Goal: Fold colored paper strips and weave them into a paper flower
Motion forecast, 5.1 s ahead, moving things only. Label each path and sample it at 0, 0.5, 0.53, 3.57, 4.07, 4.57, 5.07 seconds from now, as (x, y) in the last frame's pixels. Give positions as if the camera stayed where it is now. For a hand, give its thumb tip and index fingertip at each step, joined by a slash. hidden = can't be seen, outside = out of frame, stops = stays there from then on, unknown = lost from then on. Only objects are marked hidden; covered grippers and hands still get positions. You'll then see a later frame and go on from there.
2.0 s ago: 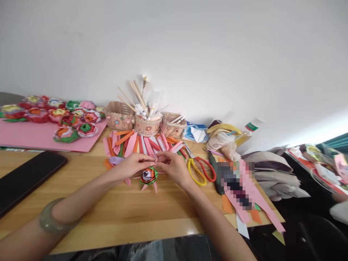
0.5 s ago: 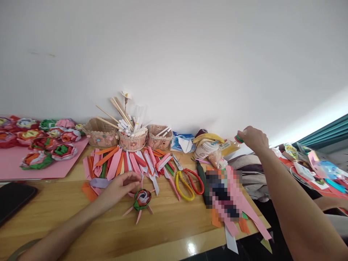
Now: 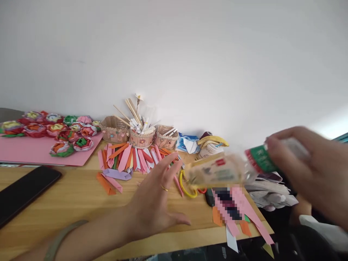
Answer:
multicolored paper flower with pink outer petals: (149, 189) (149, 188) (149, 188) (149, 188) (149, 188) (148, 189) (146, 180)
plastic tea bottle with green label: (239, 167) (210, 219) (208, 217) hidden hidden hidden hidden
left hand: (186, 217)/(182, 165) (173, 255)/(186, 200) (174, 250)/(185, 197) (151, 173)/(151, 174) (145, 171)/(147, 172) (148, 205)/(158, 183) (146, 192)/(153, 163)

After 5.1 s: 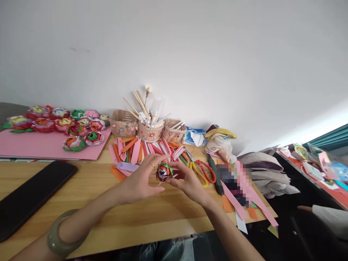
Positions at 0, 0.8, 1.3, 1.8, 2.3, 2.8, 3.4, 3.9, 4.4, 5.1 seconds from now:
multicolored paper flower with pink outer petals: (164, 172) (158, 171) (158, 169) (158, 178) (158, 176) (159, 177) (155, 163) (156, 165) (156, 164) (164, 167)
left hand: (165, 183)/(170, 156) (158, 161)/(161, 158) (160, 160)/(159, 160) (161, 166)/(159, 164) (160, 166)/(159, 166) (157, 166)/(158, 168) (163, 170)/(160, 154) (165, 171)/(156, 162) (164, 172)/(157, 161) (160, 164)/(165, 160)
right hand: (166, 179)/(166, 165) (160, 161)/(156, 153) (162, 160)/(158, 157) (161, 164)/(159, 165) (162, 166)/(160, 166) (164, 167)/(160, 167) (167, 158)/(166, 163) (163, 162)/(164, 168) (162, 163)/(163, 168) (169, 158)/(165, 158)

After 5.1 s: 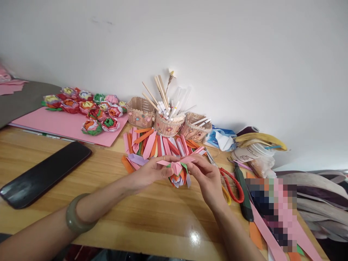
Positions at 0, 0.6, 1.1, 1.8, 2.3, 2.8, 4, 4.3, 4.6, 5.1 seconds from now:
multicolored paper flower with pink outer petals: (178, 173) (174, 178) (176, 177) (173, 184) (172, 181) (176, 173) (168, 164) (173, 166) (177, 170) (175, 179)
left hand: (174, 169)/(181, 163) (175, 169)/(182, 165) (175, 171)/(179, 162) (176, 170)/(173, 170) (171, 168)/(175, 172) (180, 180)/(183, 164) (177, 172)/(171, 156) (178, 175)/(170, 155) (177, 174)/(178, 160) (175, 169)/(180, 165)
right hand: (187, 164)/(181, 162) (179, 170)/(176, 163) (179, 167)/(177, 162) (174, 172)/(177, 172) (180, 172)/(175, 170) (189, 169)/(185, 168) (177, 168)/(179, 173) (189, 158)/(186, 158) (187, 161)/(180, 161) (177, 165)/(179, 168)

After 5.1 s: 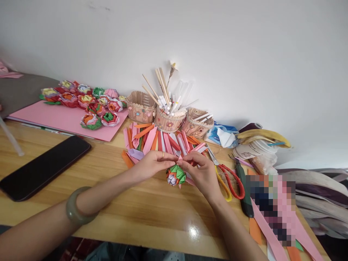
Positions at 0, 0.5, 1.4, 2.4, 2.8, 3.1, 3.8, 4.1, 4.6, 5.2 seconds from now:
multicolored paper flower with pink outer petals: (176, 174) (172, 177) (171, 179) (169, 161) (169, 159) (169, 158) (178, 170) (177, 174) (174, 175) (172, 178)
left hand: (176, 165)/(180, 161) (177, 163)/(172, 165) (174, 165)/(172, 164) (179, 171)/(176, 150) (180, 173)/(173, 150) (179, 170)/(172, 146) (175, 156)/(182, 160) (176, 165)/(182, 161) (179, 165)/(174, 166) (179, 164)/(172, 165)
right hand: (178, 161)/(180, 163) (177, 166)/(178, 166) (177, 167)/(173, 166) (177, 163)/(178, 169) (177, 161)/(178, 169) (176, 163)/(178, 169) (184, 161)/(179, 156) (180, 161)/(175, 157) (178, 164)/(176, 163) (176, 166)/(176, 165)

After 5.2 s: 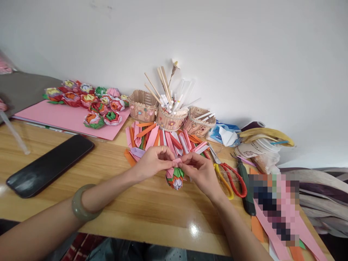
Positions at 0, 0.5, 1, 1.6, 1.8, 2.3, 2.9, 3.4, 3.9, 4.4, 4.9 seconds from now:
multicolored paper flower with pink outer petals: (175, 176) (178, 172) (171, 154) (171, 160) (171, 160) (171, 162) (177, 174) (179, 172) (174, 179) (172, 168) (172, 155)
left hand: (182, 163)/(174, 163) (182, 167)/(185, 159) (175, 161)/(178, 147) (180, 169)/(176, 153) (180, 169)/(176, 152) (175, 155)/(173, 151) (180, 165)/(181, 165) (182, 161)/(180, 161) (181, 165)/(176, 166) (179, 161)/(183, 160) (177, 163)/(176, 146)
right hand: (178, 164)/(178, 164) (187, 164)/(182, 165) (180, 159)/(177, 161) (175, 162)/(177, 168) (176, 162)/(177, 169) (183, 163)/(184, 172) (181, 161)/(178, 159) (183, 159)/(182, 159) (179, 166)/(179, 164) (186, 165)/(182, 166) (182, 158)/(180, 166)

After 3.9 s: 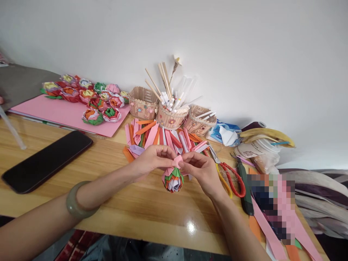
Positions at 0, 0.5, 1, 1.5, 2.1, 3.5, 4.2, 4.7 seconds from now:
multicolored paper flower with pink outer petals: (173, 178) (171, 166) (172, 153) (172, 156) (173, 156) (175, 174) (173, 174) (172, 172)
left hand: (180, 164)/(176, 164) (179, 160)/(182, 159) (177, 161)/(176, 144) (181, 165)/(176, 146) (175, 150)/(177, 148) (180, 158)/(177, 159) (179, 160)/(174, 161) (174, 159)/(173, 158)
right hand: (179, 164)/(179, 162) (185, 164)/(181, 164) (182, 156)/(180, 164) (178, 161)/(181, 167) (185, 156)/(184, 162) (181, 161)/(179, 161) stops

